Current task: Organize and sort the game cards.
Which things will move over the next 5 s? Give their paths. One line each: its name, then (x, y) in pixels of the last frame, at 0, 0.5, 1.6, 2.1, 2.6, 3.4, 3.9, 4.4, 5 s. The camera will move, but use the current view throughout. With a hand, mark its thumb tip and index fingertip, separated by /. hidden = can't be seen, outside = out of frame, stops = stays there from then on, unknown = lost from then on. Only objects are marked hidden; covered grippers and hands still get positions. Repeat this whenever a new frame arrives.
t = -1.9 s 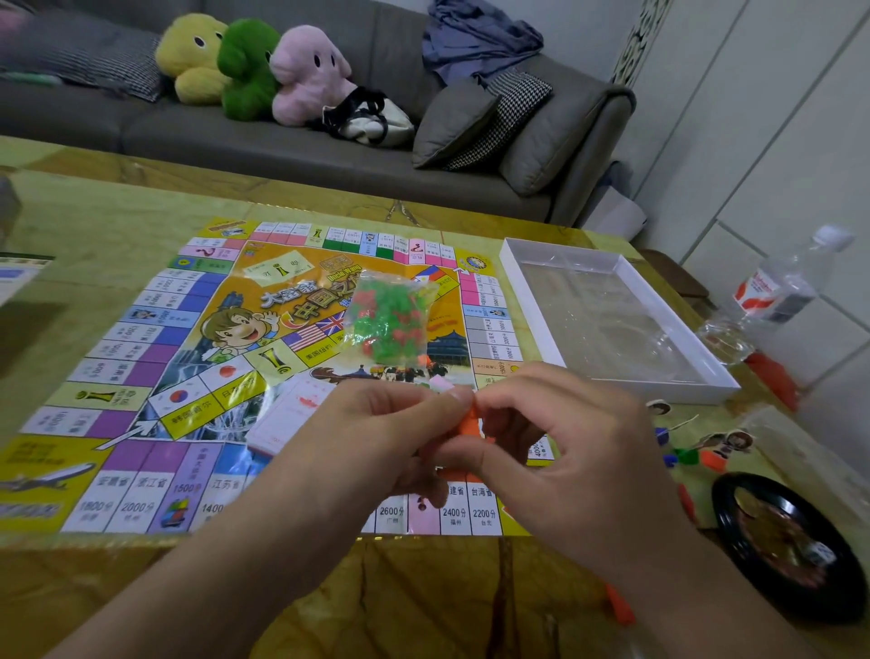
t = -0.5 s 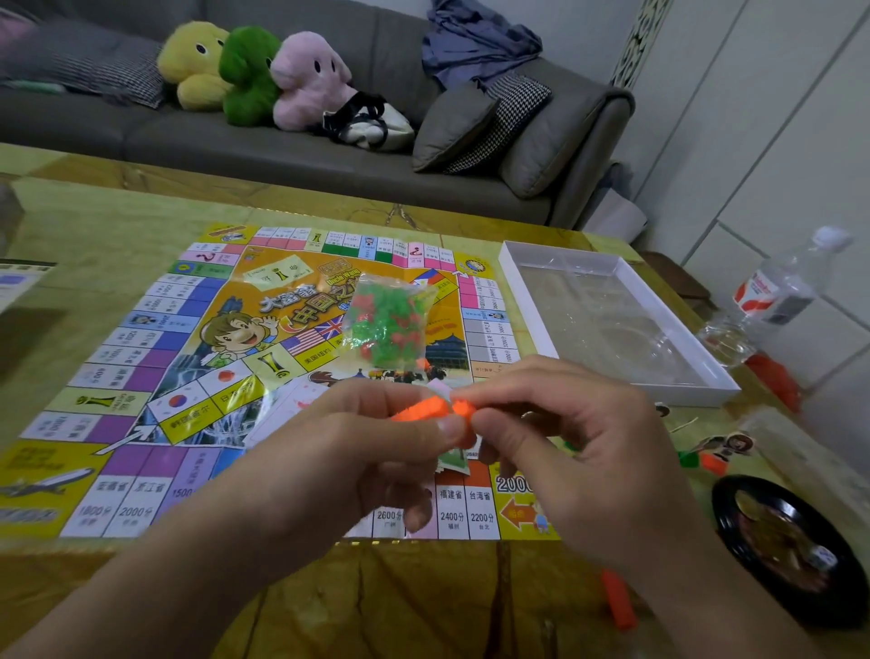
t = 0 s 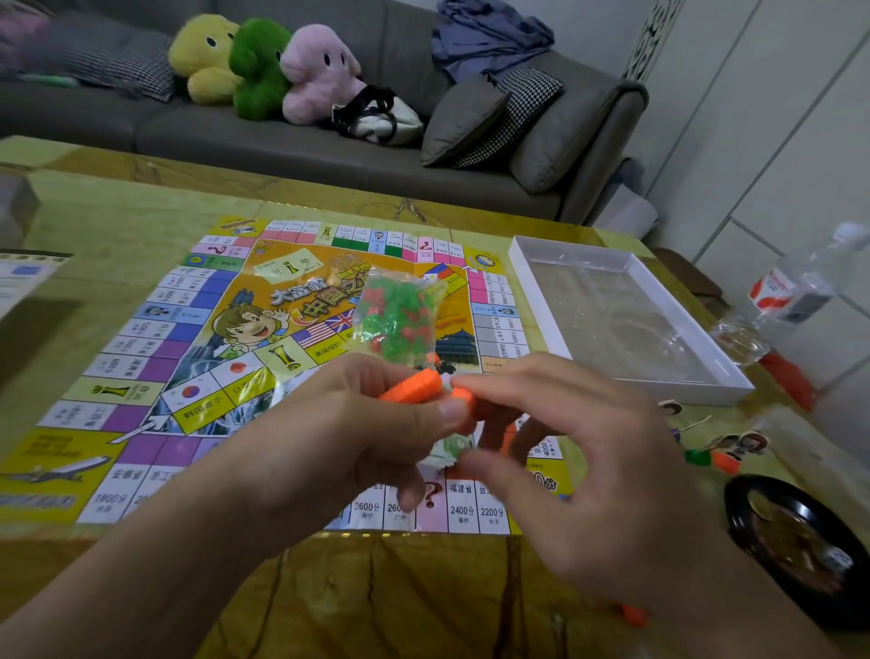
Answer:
orange stick of stacked game pieces: (413, 390) (431, 410) (473, 437) (428, 439) (433, 435) (461, 412) (458, 420) (458, 416) (471, 420)
left hand: (477, 430)/(478, 453) (475, 374)/(485, 421) (467, 434)/(445, 473) unknown
right hand: (467, 441)/(458, 384) (481, 416)/(489, 384) (452, 460)/(506, 435) (439, 433)/(441, 372) (401, 509)/(420, 378) (428, 476)/(464, 378) (424, 480)/(461, 345) (422, 476)/(462, 375) (430, 471)/(450, 400)

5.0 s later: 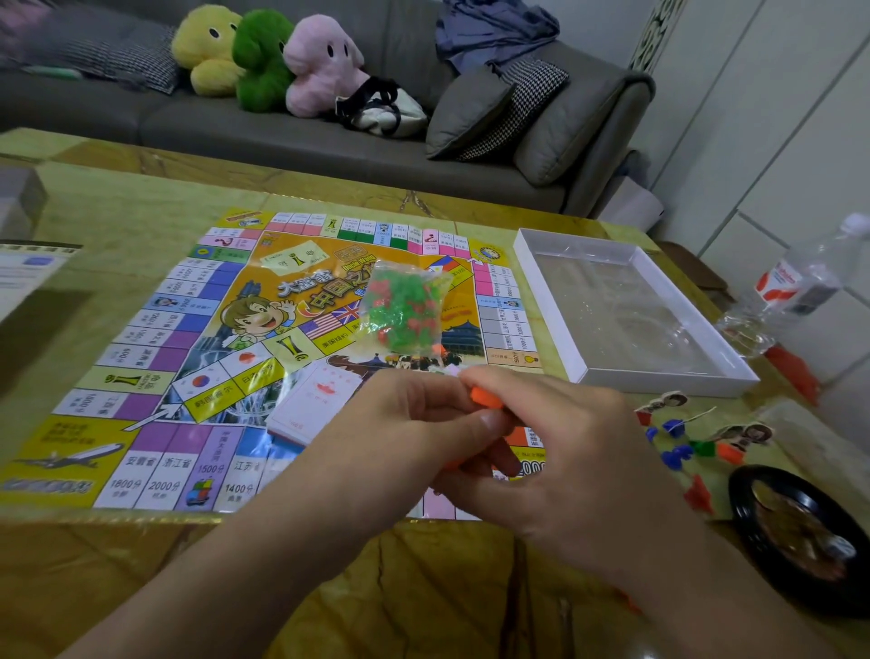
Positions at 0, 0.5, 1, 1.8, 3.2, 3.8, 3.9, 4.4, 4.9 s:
orange stick of stacked game pieces: (480, 408) (484, 402) (493, 421) (460, 381) (398, 340) (460, 404) (462, 407) (488, 395) (461, 406)
small orange game piece: (439, 349) (439, 349) (439, 349) hidden (452, 348) (523, 402) (523, 404) (517, 390) (515, 399)
left hand: (503, 419)/(510, 433) (478, 377)/(504, 396) (508, 409)/(507, 450) (482, 374)/(473, 383) (398, 328)/(400, 342) (509, 409)/(502, 415) stops
right hand: (440, 457)/(458, 388) (448, 432)/(450, 342) (496, 406)/(476, 388) (500, 397)/(516, 373) (452, 349)/(448, 344) (522, 420)/(534, 394) (526, 420)/(532, 392) (532, 404)/(528, 379) (519, 408)/(522, 390)

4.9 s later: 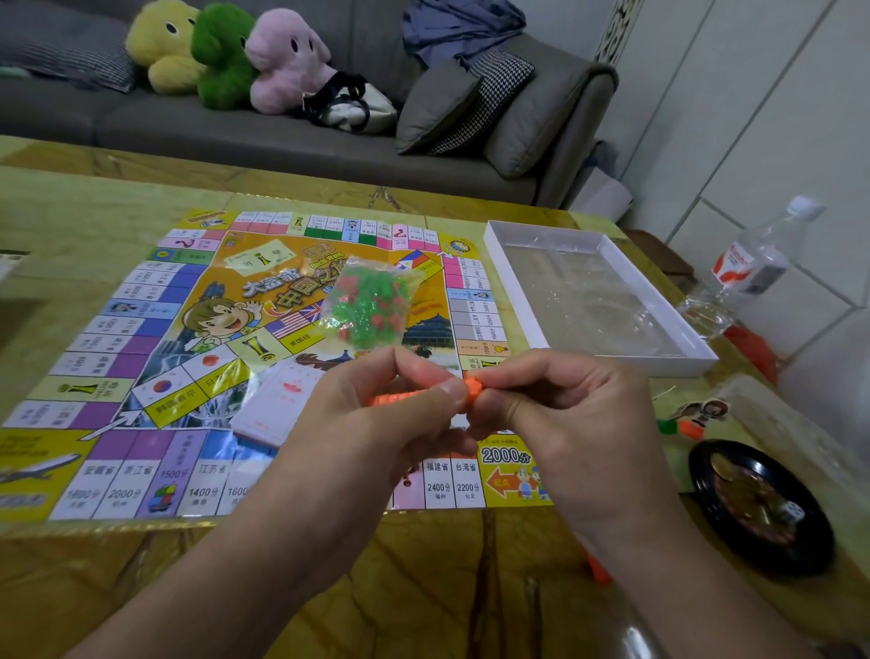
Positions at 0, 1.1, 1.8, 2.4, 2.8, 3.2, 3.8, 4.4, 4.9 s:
orange stick of stacked game pieces: (415, 397) (669, 493) (656, 534) stops
clear bag of green and red pieces: (370, 304) (370, 304) (370, 304) (370, 304) (359, 282) (479, 361) (805, 510) (831, 483) (849, 464)
left hand: (464, 398)/(454, 402) (552, 477)/(555, 489) (591, 543)/(601, 553) (445, 413)/(462, 417) (362, 363)/(384, 359) (489, 340)/(509, 357) (813, 560)/(824, 498) outside/(823, 559) (593, 500)/(619, 482)
right hand: (478, 396)/(478, 378) (666, 551)/(648, 449) (693, 605)/(635, 460) (504, 358)/(471, 339) (364, 307)/(364, 293) (502, 386)/(496, 346) (817, 583)/(854, 532) outside/(843, 468) (822, 475)/(806, 410)

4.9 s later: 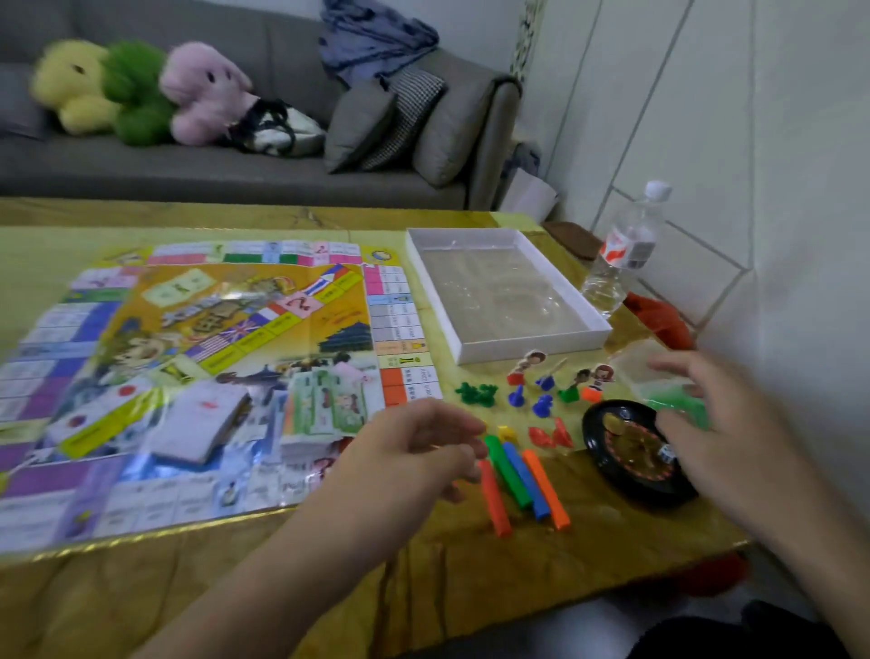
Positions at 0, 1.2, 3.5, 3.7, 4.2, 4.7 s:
stack of white cards: (200, 421) (174, 423) (296, 411) (277, 412) (300, 369) (334, 363)
stack of red cards: hidden hidden (205, 366) (170, 362) (172, 354) (165, 355)
bunch of yellow cards: hidden hidden hidden (236, 368) (252, 360) (284, 357)
left hand: (461, 462)/(480, 443) (155, 426)/(150, 415) (277, 385)/(299, 426) (262, 398)/(296, 406) (252, 366)/(280, 364) (243, 364)/(258, 354)
right hand: (656, 412)/(640, 360) (172, 438)/(194, 404) (264, 422)/(250, 367) (247, 388)/(230, 373) (283, 373)/(283, 349) (323, 361)/(320, 345)

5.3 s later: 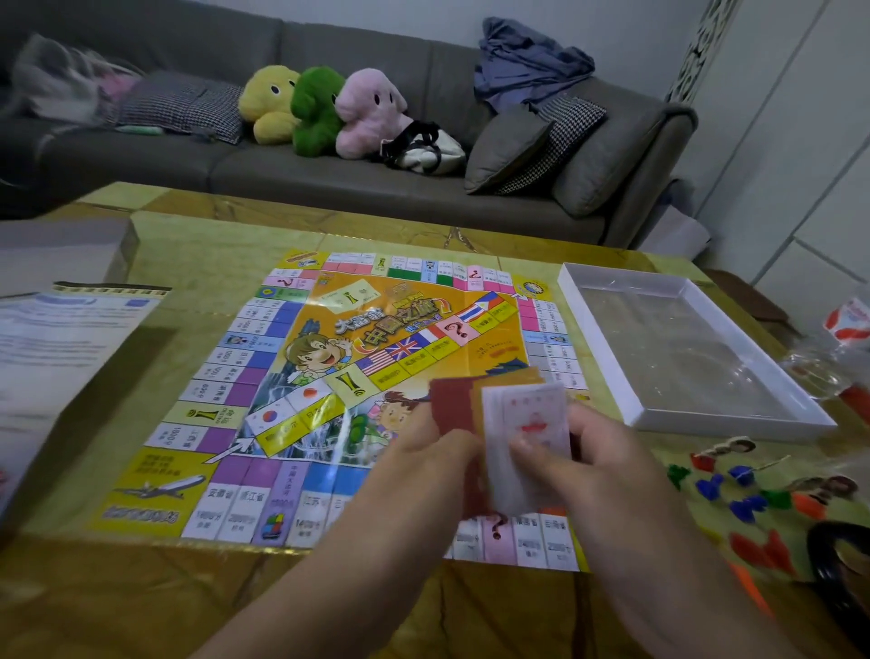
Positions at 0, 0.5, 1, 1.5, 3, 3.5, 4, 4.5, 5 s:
stack of white cards: (525, 446) (538, 453) (541, 451) (547, 448) (533, 433) (568, 418) (563, 422) (502, 453) (520, 439)
stack of red cards: (453, 414) (308, 411) (331, 426) (313, 449) stops
bunch of yellow cards: (489, 387) (484, 429) (487, 436) (496, 430) (463, 408) (408, 420) (411, 436) (374, 447) (374, 447)
few yellow cards: hidden hidden hidden hidden hidden (523, 409) (519, 409) (494, 405) (468, 401)
left hand: (476, 442)/(506, 419) (321, 400)/(315, 401) (338, 417)/(310, 390) (406, 471)/(407, 427) (476, 413)/(495, 397) (394, 398)/(393, 427) (384, 452)/(370, 417) (498, 408)/(510, 409) (484, 413)/(499, 420)
right hand: (518, 435)/(502, 427) (522, 442)/(500, 419) (527, 440)/(507, 418) (536, 440)/(515, 413) (531, 431)/(526, 402) (572, 424)/(552, 378) (568, 427)/(547, 383) (504, 438)/(509, 418) (526, 431)/(509, 409)

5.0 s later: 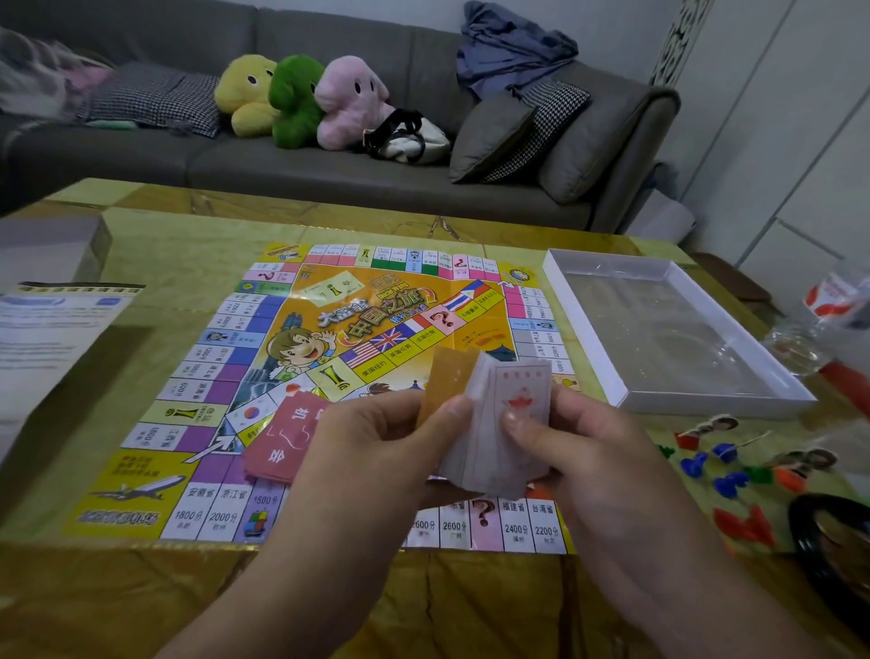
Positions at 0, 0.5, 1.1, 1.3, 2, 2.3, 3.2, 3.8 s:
stack of white cards: (503, 425) (544, 405) (527, 414) (501, 431) (466, 428) (471, 457) (480, 404) (474, 360)
few yellow cards: (446, 387) (391, 389) (393, 417) (370, 427) stops
left hand: (463, 399)/(480, 407) (364, 374)/(383, 393) (383, 396)/(378, 398) (476, 403)/(510, 429) (470, 421)/(502, 415) (475, 442)/(506, 448) (469, 403)/(477, 426) (385, 371)/(402, 391)
right hand: (508, 417)/(490, 395) (545, 400)/(534, 383) (531, 407)/(520, 387) (509, 416)/(500, 392) (455, 471)/(496, 358) (432, 520)/(447, 354) (453, 445)/(484, 410) (504, 337)/(499, 345)

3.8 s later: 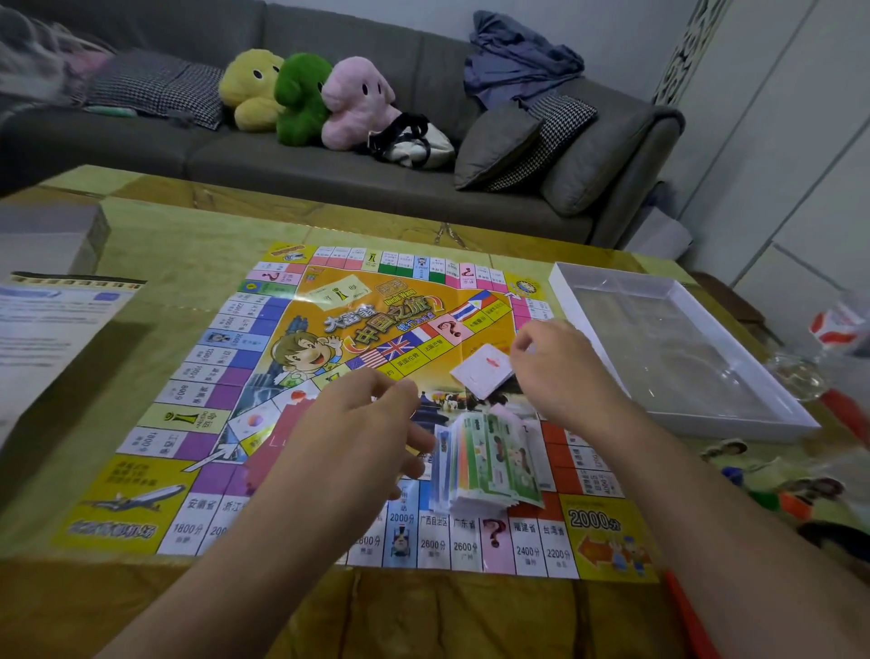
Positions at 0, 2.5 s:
stack of play money: (489, 461) (452, 577)
right hand: (517, 351)/(512, 359) outside/(407, 465)

